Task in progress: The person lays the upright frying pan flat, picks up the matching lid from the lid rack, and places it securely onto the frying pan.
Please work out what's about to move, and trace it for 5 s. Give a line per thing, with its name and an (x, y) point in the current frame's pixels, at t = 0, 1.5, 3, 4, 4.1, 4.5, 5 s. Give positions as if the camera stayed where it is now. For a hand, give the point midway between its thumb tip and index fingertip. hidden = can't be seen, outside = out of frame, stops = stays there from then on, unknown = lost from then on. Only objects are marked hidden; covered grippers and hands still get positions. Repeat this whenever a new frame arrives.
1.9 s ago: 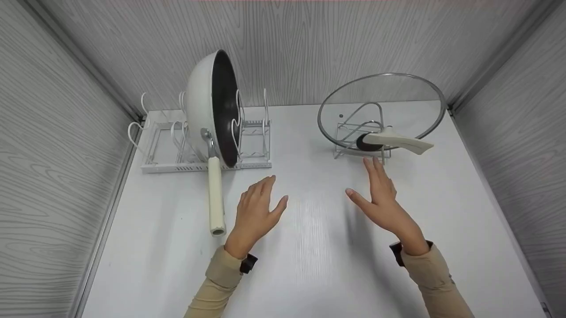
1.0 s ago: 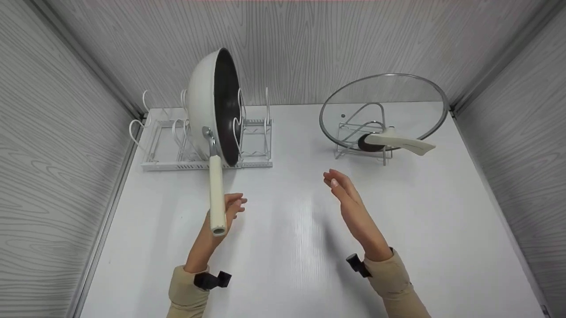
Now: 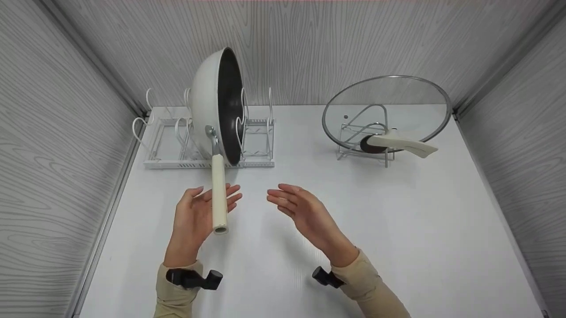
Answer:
white frying pan with dark interior: (219, 109) (220, 108) (217, 104) (209, 94) (208, 92) (205, 86) (201, 76)
left hand: (214, 181) (222, 153) (228, 160) (225, 166) (224, 166) (224, 169) (225, 171)
right hand: (281, 184) (206, 184) (205, 199) (202, 215) (202, 216) (202, 220) (203, 229)

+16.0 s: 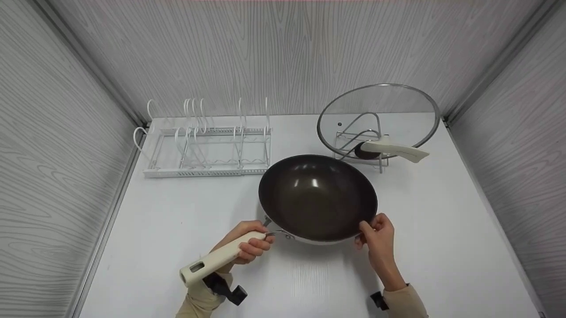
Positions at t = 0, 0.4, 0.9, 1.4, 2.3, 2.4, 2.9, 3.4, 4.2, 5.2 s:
left hand: (263, 231) (261, 230) (251, 225) (243, 220) (234, 210) (234, 208) (246, 214) (252, 225) (292, 174) (344, 148)
right hand: (361, 221) (357, 224) (345, 233) (345, 233) (355, 207) (355, 208) (356, 213) (366, 199) (396, 140) (386, 143)

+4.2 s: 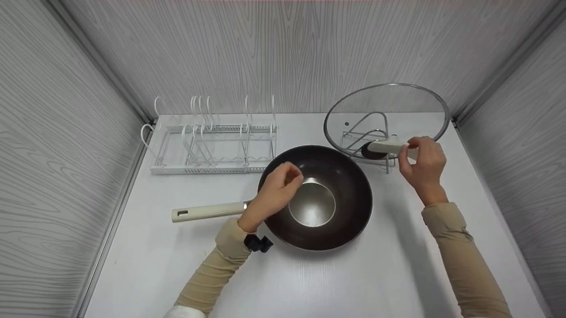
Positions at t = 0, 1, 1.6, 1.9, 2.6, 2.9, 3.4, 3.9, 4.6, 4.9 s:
glass lid with cream handle: (387, 122) (387, 122) (387, 121) (388, 121) (392, 116) (401, 112) (416, 105) (431, 103) (455, 108) (457, 116)
left hand: (298, 173) (350, 147) (356, 148) (356, 146) (354, 144) (351, 142) (349, 142) (350, 143) (353, 141) (342, 156)
right hand: (404, 140) (393, 143) (395, 142) (396, 141) (396, 137) (403, 133) (416, 128) (425, 131) (444, 147) (449, 159)

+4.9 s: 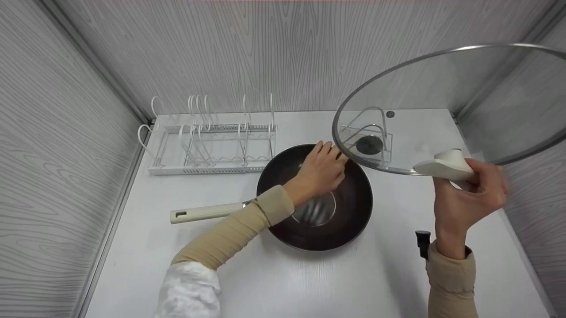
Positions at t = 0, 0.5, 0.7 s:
glass lid with cream handle: (458, 113) (439, 123) (430, 124)
left hand: (341, 154) (304, 181) (285, 180)
right hand: (450, 156) (434, 168) (426, 168)

